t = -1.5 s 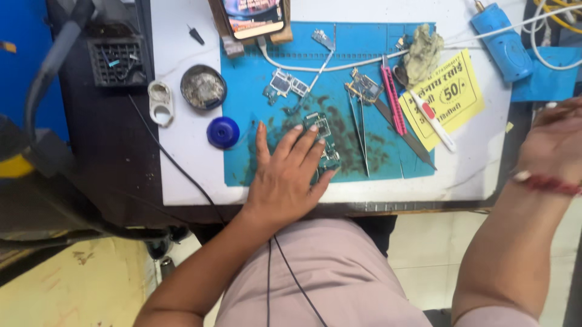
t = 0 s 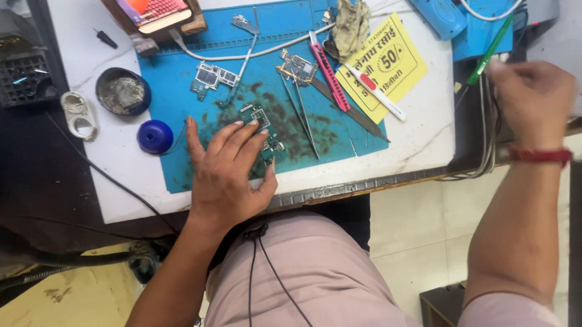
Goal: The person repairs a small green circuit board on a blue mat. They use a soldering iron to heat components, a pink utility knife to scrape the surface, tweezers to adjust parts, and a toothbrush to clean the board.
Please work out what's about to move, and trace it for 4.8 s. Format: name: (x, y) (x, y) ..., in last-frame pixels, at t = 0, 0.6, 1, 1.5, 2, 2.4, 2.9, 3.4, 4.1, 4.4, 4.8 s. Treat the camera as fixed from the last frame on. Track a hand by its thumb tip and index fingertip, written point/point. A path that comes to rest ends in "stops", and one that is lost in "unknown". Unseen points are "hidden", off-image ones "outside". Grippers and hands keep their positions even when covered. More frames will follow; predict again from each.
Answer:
small green circuit board: (262, 134) (270, 132) (273, 132) stops
green-handled soldering iron: (491, 50) (492, 111) (350, 166) (369, 157) (346, 128) (315, 101) (371, 124) (351, 141) stops
left hand: (271, 166)/(263, 135) (281, 164)/(271, 135) (284, 165)/(273, 146) stops
right hand: (498, 56)/(504, 62) (492, 99)/(485, 105) (332, 155)/(338, 151) (342, 143)/(350, 143) (312, 123)/(320, 117) (280, 93)/(310, 107) (354, 107)/(355, 118) (328, 126)/(336, 138) stops

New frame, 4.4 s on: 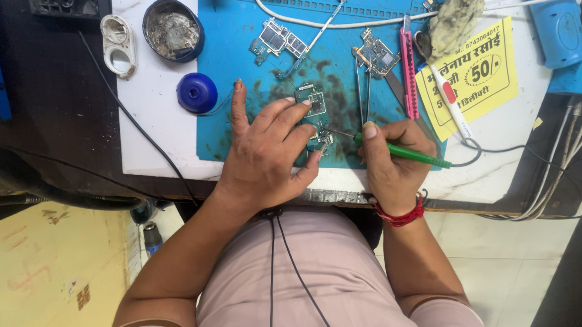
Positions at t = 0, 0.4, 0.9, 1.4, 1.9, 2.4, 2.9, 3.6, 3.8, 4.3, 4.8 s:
green-handled soldering iron: (391, 149) (391, 148) (389, 148) (389, 149) (389, 149) (388, 149) (387, 149) (388, 148) (391, 149) (387, 149) (504, 155)
right hand: (371, 126)/(375, 140) (370, 124)/(374, 139) (370, 125)/(374, 139) (370, 126)/(374, 141) (369, 125)/(372, 141) (368, 125)/(371, 141) (367, 125)/(371, 140) (367, 125)/(370, 139) (370, 125)/(373, 139) (368, 126)/(372, 139) (507, 137)/(487, 141)

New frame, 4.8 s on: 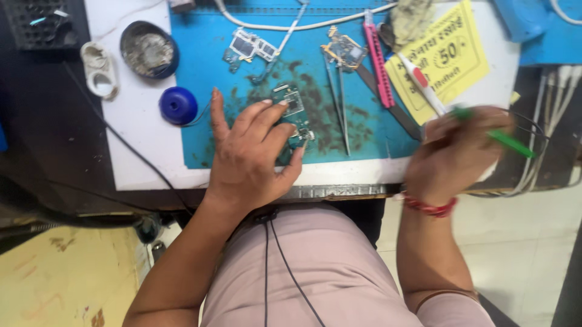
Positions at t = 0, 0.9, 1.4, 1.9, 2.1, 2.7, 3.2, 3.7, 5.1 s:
metal tweezers: (339, 107) (339, 107) (339, 107) (339, 107) (339, 107) (339, 107) (339, 107) (410, 72) (407, 84)
dark gray soldering iron: hidden hidden hidden hidden hidden (387, 139) (373, 122) (445, 113) (381, 141)
left hand: (299, 150)/(289, 133) (296, 149)/(287, 130) (153, 107)/(96, 69) outside (106, 53)/outside (355, 270)/(380, 215) (313, 147)/(292, 114) (310, 145)/(292, 100) (303, 150)/(291, 109)
right hand: (489, 113)/(472, 121) outside (571, 15)/(563, 17) (496, 115)/(513, 100) (391, 152)/(398, 144) (371, 111)/(384, 109) (343, 135)/(361, 116) (422, 98)/(436, 95) (370, 129)/(376, 121)

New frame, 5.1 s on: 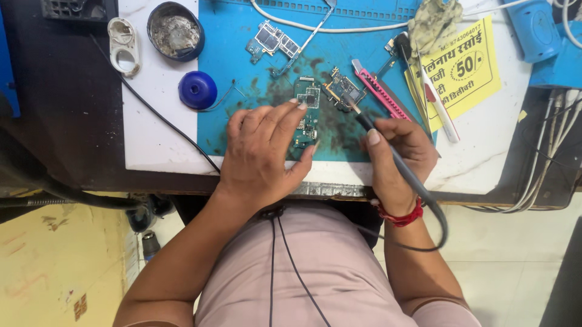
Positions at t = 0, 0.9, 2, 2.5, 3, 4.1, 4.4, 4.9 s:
dark gray soldering iron: (387, 148) (377, 149) (374, 146) (375, 146) (375, 147) (365, 177) stops
right hand: (377, 135)/(383, 128) (361, 134)/(369, 131) (358, 133)/(364, 128) (359, 134)/(365, 129) (358, 134)/(364, 128) (339, 161)/(346, 157) stops

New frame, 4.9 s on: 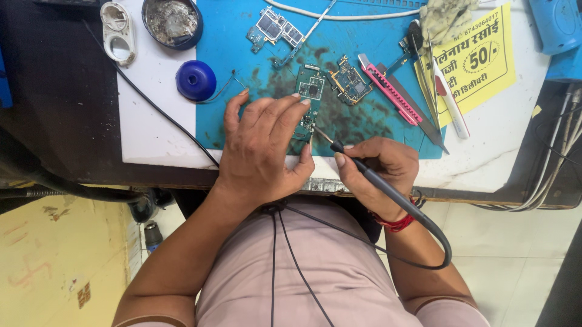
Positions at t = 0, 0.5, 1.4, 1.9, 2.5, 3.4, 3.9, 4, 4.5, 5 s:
dark gray soldering iron: (368, 173) (369, 174) (366, 175) (367, 175) (368, 175) (368, 172) (370, 170) (377, 160) (371, 128) (399, 152)
pink utility knife: (390, 90) (390, 90) (390, 90) (390, 90) (390, 90) (390, 90) (390, 90) (390, 90) (392, 56) (398, 79)
copper-edged phone logic board: (350, 81) (350, 81) (350, 81) (350, 81) (350, 81) (350, 81) (350, 81) (350, 81) (359, 69) (365, 71)
left hand: (307, 148)/(305, 102) (307, 147)/(304, 102) (307, 147)/(304, 102) (307, 146)/(304, 101) (307, 147)/(304, 102) (306, 148)/(304, 103) (305, 147)/(303, 103) (308, 145)/(302, 103) (304, 138)/(302, 99) (291, 134)/(293, 89)
right hand: (341, 157)/(351, 152) (342, 156)/(351, 153) (340, 157)/(351, 155) (342, 157)/(350, 154) (341, 159)/(351, 155) (341, 153)/(351, 149) (343, 149)/(350, 142) (353, 140)/(358, 129) (359, 89)/(376, 69) (381, 113)/(390, 102)

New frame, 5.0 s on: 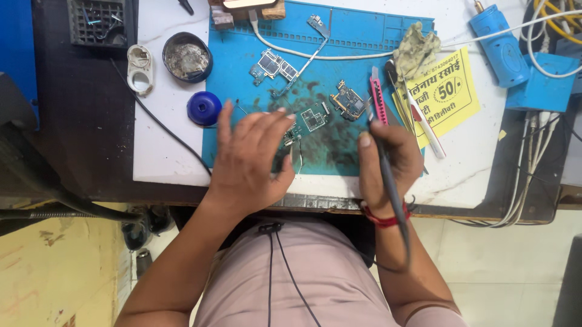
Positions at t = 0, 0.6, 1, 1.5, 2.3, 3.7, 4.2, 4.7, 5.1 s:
dark gray soldering iron: (387, 173) (343, 194) (344, 196) (339, 198) stops
right hand: (368, 138)/(375, 128) (314, 172)/(324, 167) (317, 173)/(328, 171) (313, 176)/(322, 171) (312, 176)/(321, 172) (313, 173)/(323, 169) (311, 173)/(322, 169) stops

